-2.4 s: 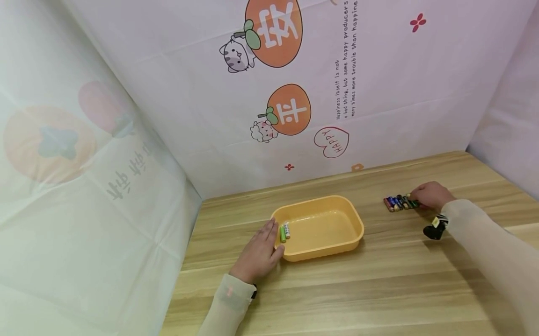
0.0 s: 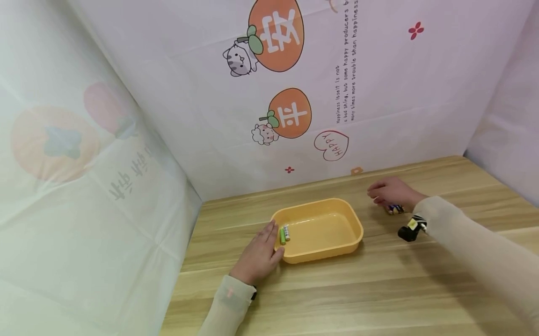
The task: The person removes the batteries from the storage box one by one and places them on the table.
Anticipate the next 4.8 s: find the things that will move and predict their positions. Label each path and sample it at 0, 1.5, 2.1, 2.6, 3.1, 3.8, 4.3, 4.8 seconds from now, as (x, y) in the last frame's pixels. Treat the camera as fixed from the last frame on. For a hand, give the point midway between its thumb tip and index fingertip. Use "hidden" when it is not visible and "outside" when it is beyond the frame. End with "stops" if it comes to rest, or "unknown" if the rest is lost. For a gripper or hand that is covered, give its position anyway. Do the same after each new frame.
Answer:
right hand: (373, 192) (330, 206) (317, 216) (308, 225) (304, 228) (303, 230) (301, 232) (299, 234)

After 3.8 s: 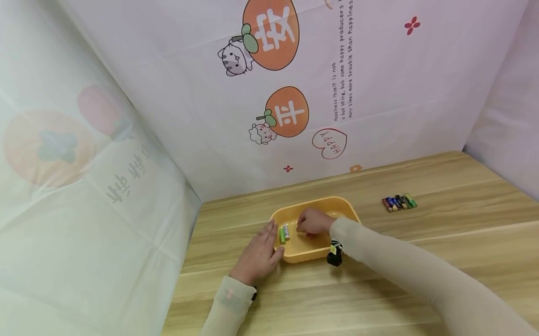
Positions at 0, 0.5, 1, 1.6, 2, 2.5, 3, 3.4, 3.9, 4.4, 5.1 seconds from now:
white battery: (286, 232) (286, 232) (286, 232) (286, 232) (287, 233) (287, 233) (288, 232) (293, 229) (297, 225) (304, 221) (316, 219)
right hand: (302, 230) (300, 232) (298, 233) (292, 233) (293, 233) (295, 232) (292, 232) (295, 228) (299, 224) (307, 220) (318, 217)

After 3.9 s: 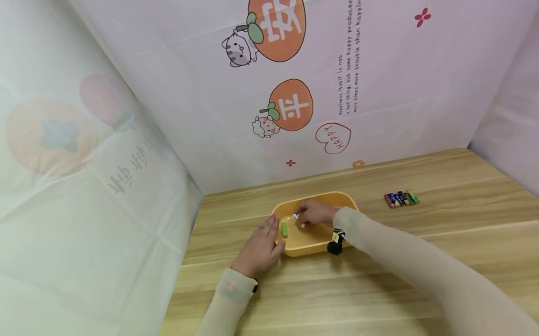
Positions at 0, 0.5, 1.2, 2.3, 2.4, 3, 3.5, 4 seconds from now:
white battery: (299, 220) (306, 216) (318, 214) (341, 201) (346, 201) (355, 201) (366, 197) (379, 196)
right hand: (301, 218) (308, 215) (320, 212) (344, 199) (347, 199) (358, 198) (367, 194) (381, 192)

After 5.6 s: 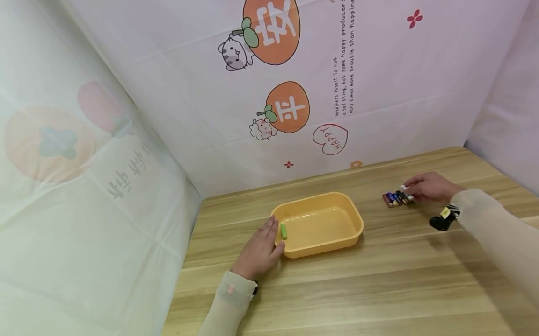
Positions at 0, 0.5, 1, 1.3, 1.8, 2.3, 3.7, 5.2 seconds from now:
white battery: (407, 192) (414, 192) stops
right hand: (409, 189) (416, 189) (421, 190) (420, 190) (419, 190) (419, 191) (422, 190) (422, 194)

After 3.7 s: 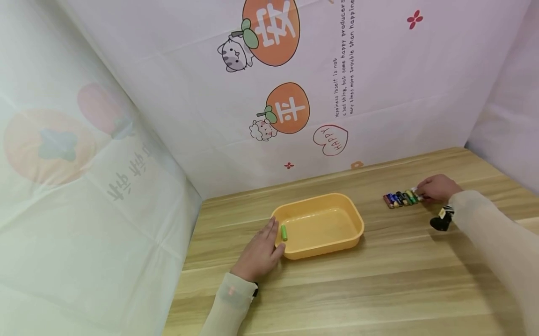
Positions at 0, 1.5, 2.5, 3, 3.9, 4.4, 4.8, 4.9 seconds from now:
right hand: (422, 190) (423, 195) (413, 185) (393, 184) (364, 187) (347, 191) (336, 197) (332, 199)

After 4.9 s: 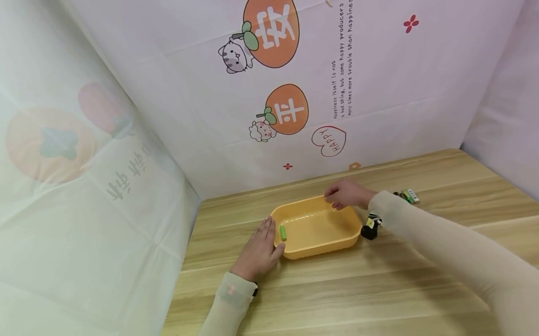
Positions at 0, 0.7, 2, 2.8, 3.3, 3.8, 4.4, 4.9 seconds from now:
right hand: (331, 199) (313, 212) (299, 225) (291, 231) stops

